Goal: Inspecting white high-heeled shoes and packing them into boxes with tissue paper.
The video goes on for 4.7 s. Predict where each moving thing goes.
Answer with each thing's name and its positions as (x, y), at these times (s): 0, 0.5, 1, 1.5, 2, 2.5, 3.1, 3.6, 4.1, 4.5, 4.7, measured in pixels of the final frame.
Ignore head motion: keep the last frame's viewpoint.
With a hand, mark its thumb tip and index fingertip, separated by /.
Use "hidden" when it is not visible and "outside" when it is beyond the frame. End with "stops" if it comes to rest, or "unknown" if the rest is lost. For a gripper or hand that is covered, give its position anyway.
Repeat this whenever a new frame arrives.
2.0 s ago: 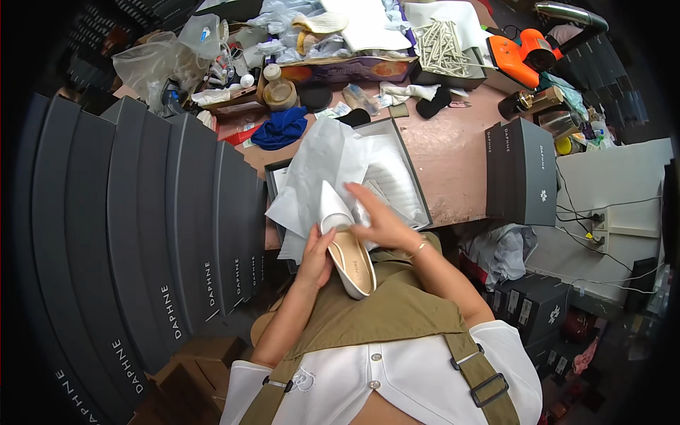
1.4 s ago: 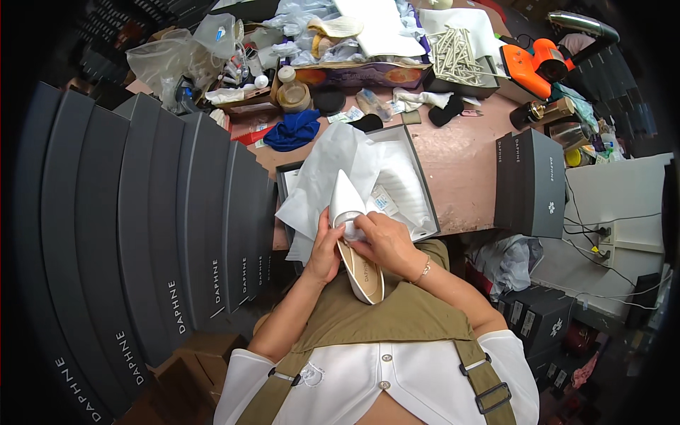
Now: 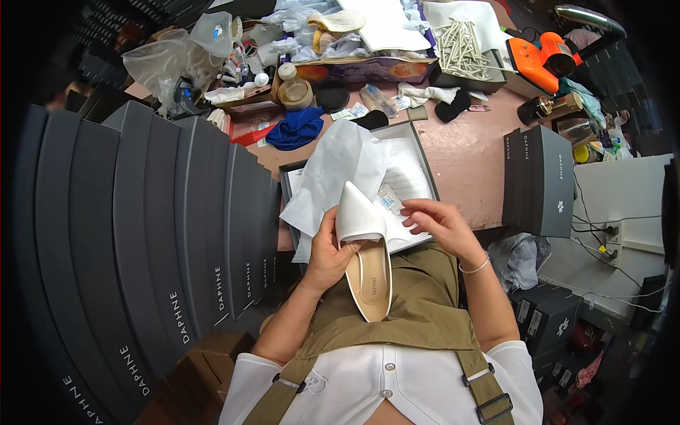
white high-heeled shoe: (365, 251) (366, 246) (367, 224) (348, 290) (339, 312) (341, 317) (344, 314) (345, 315) (347, 314) (346, 311) (344, 308)
small white cleaning cloth: (427, 93) (427, 93) (437, 98) (407, 264) (399, 274) (401, 275) (412, 276) (414, 275) (413, 272) (417, 268) (411, 269)
left hand: (365, 240)/(349, 206) (344, 197)/(347, 187) (344, 179)/(352, 174) (368, 230)/(381, 228) (366, 252)/(378, 251) (367, 258)/(380, 258) (372, 256)/(383, 257) (375, 257)/(385, 259) (376, 256)/(386, 257) (378, 254)/(388, 256) (371, 263)/(383, 246)
right hand: (411, 220)/(402, 201) (390, 208)/(383, 197) (404, 96)/(405, 92) (413, 253)/(410, 242) (376, 304)/(366, 293) (378, 311)/(367, 299) (380, 309)/(372, 301) (383, 311)/(374, 301) (385, 307)/(375, 298) (385, 305)/(377, 297) (400, 301)/(397, 296)

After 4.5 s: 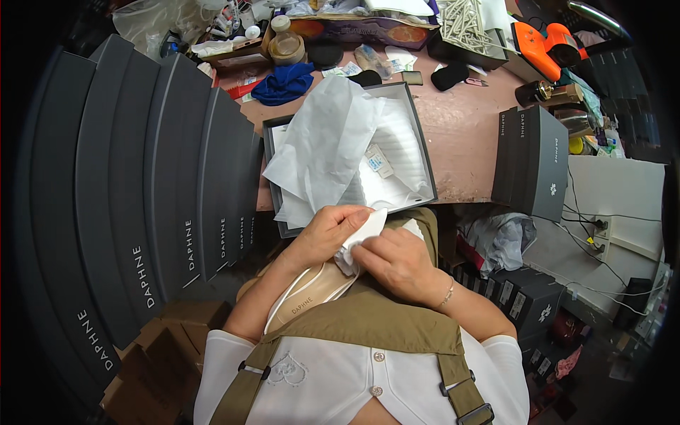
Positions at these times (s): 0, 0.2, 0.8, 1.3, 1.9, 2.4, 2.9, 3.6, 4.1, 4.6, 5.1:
white high-heeled shoe: (327, 275) (325, 271) (321, 271) (304, 260) (300, 248) (305, 255) (305, 272) (326, 274) (327, 280) (328, 275) (328, 273)
small white cleaning cloth: (408, 231) (400, 231) (373, 230) (323, 66) (334, 46) (340, 35) (289, 45) (425, 265) (401, 256) (412, 238) (418, 236)
clear plastic bottle with white cap: (285, 39) (285, 39) (285, 39) (285, 39) (282, 38) (319, 20) (277, 38) (283, 41) stops
left hand: (365, 213)/(376, 218) (357, 222)/(371, 206) (339, 271)/(360, 207) (330, 259)/(335, 198) (321, 248)/(323, 195) (323, 255)/(326, 200) (326, 265)/(325, 205) (343, 270)/(378, 217) (342, 273)/(378, 224) (344, 266)/(380, 218) (346, 266)/(381, 220)
right hand: (371, 270)/(363, 260) (386, 267)/(383, 261) (391, 222)/(380, 211) (322, 45)/(320, 44) (289, 34)/(287, 20) (354, 14)/(368, 12) (287, 25)/(289, 22) (366, 275)/(355, 260) (369, 283)/(359, 270) (371, 275)/(362, 266) (370, 272)/(364, 264)

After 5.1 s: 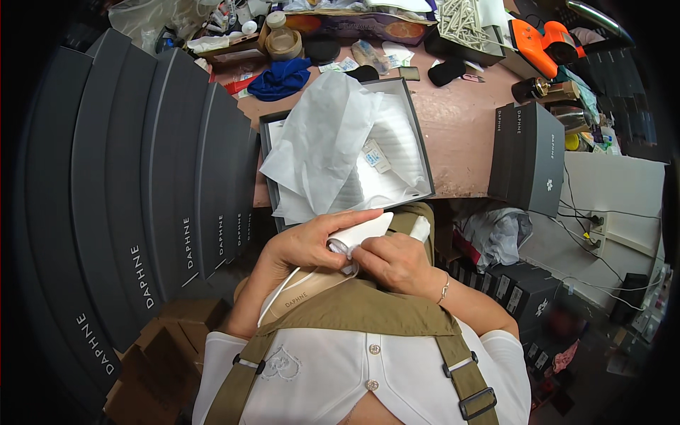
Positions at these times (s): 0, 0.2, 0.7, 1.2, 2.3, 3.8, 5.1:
small white cleaning cloth: (419, 231) (421, 233) (417, 235) (416, 237) (411, 237) (414, 241) (399, 249)
left hand: (345, 262)/(380, 215) (346, 261)/(380, 214) (345, 263)/(378, 212) (345, 259)/(369, 210) (347, 260)/(370, 218) (348, 262)/(370, 218) (347, 260)/(365, 211)
right hand: (370, 267)/(363, 260) (371, 268)/(362, 260) (385, 274)/(376, 267) (372, 267)/(372, 258) (368, 275)/(362, 264) (369, 275)/(363, 264) (385, 275)/(385, 268)

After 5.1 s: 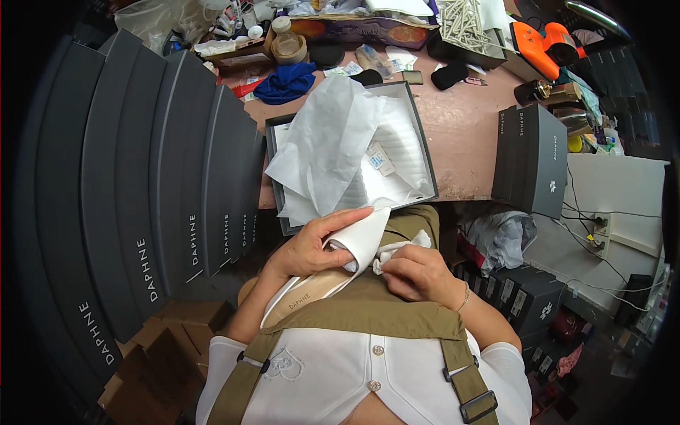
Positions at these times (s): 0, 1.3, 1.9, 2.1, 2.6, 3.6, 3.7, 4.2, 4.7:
white high-heeled shoe: (333, 272) (340, 226) (331, 181) (333, 181) (337, 178) (366, 170) (369, 172) (360, 171) (311, 166)
small white cleaning cloth: (402, 249) (390, 195) (387, 217) (386, 216) (377, 219) hidden hidden hidden (379, 44)
left hand: (349, 259)/(367, 211) (337, 230)/(330, 190) (331, 161)/(353, 151) (334, 166)/(349, 147) (338, 173)/(345, 144) (318, 177)/(331, 148) (318, 181)/(332, 151) (330, 184)/(320, 154) (311, 171)/(314, 168)
right hand: (387, 274)/(387, 267) (400, 192)/(402, 187) (395, 210)/(396, 208) (395, 210)/(396, 207) (379, 231)/(380, 223) (383, 192)/(374, 195) (383, 192)/(372, 191) (372, 194)/(366, 195) (397, 39)/(393, 32)

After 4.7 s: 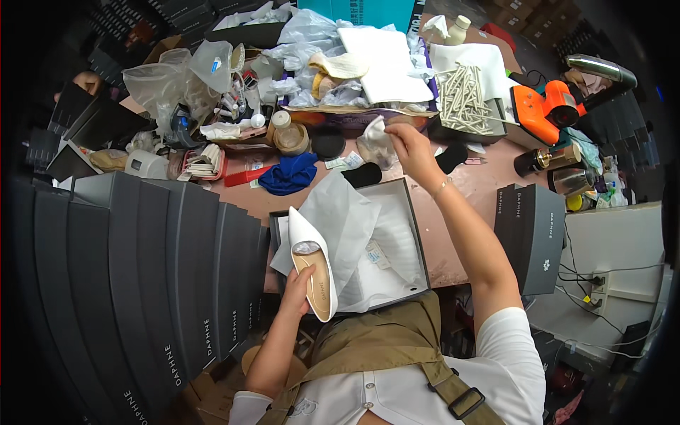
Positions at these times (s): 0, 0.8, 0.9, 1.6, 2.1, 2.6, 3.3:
white high-heeled shoe: hidden (391, 225) (391, 225) (403, 217) (406, 236) (435, 322) (478, 217)
white tissue shoe wrapper: hidden (388, 227) (388, 227) (402, 234) (406, 241) (425, 324) (384, 247)
striped translucent box liner sheet: (395, 242) (427, 220) (428, 215) stops
left hand: (312, 266)/(315, 260) (397, 260)/(367, 236) (402, 260)/(382, 242) (392, 258)/(391, 254) (373, 271)/(390, 260) (389, 323)/(391, 305) (381, 284)/(386, 275)
right hand: (393, 137)/(389, 129) (442, 224)/(436, 218) (462, 226)/(459, 216) (423, 224)/(418, 200) (432, 266)/(444, 248) (464, 356)/(444, 304) (513, 262)/(508, 235)

